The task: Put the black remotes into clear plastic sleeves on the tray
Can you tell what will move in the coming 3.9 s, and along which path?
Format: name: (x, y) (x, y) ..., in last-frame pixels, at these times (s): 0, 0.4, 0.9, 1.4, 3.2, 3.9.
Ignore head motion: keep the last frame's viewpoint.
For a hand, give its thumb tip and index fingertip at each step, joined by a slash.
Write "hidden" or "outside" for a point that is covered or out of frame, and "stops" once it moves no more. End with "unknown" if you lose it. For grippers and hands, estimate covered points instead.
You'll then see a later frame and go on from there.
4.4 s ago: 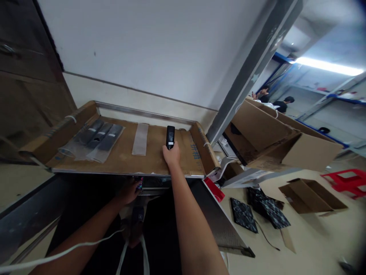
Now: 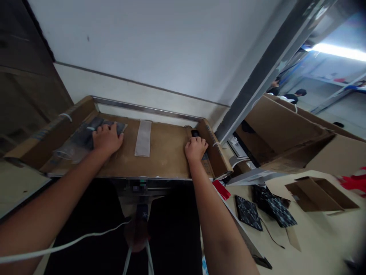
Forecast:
black remote in clear plastic sleeve: (116, 134) (115, 143) (157, 133) (176, 146) (185, 145) (184, 147)
left hand: (122, 133)/(115, 126) (127, 137)/(115, 132) (160, 123)/(155, 123) (162, 121)/(163, 132) (149, 194)/(148, 186) (107, 170)/(104, 161)
right hand: (191, 142)/(190, 141) (184, 143)/(184, 142) (181, 140)/(175, 145) (167, 152)/(169, 152) (172, 147)/(174, 147) (172, 147)/(175, 148)

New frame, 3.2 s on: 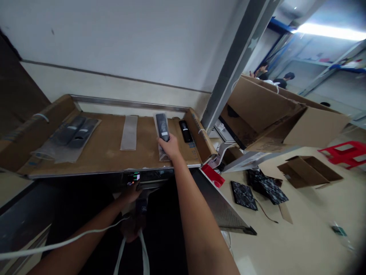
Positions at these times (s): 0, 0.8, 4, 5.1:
left hand: (142, 187)/(142, 180) (97, 169)/(94, 160) unknown

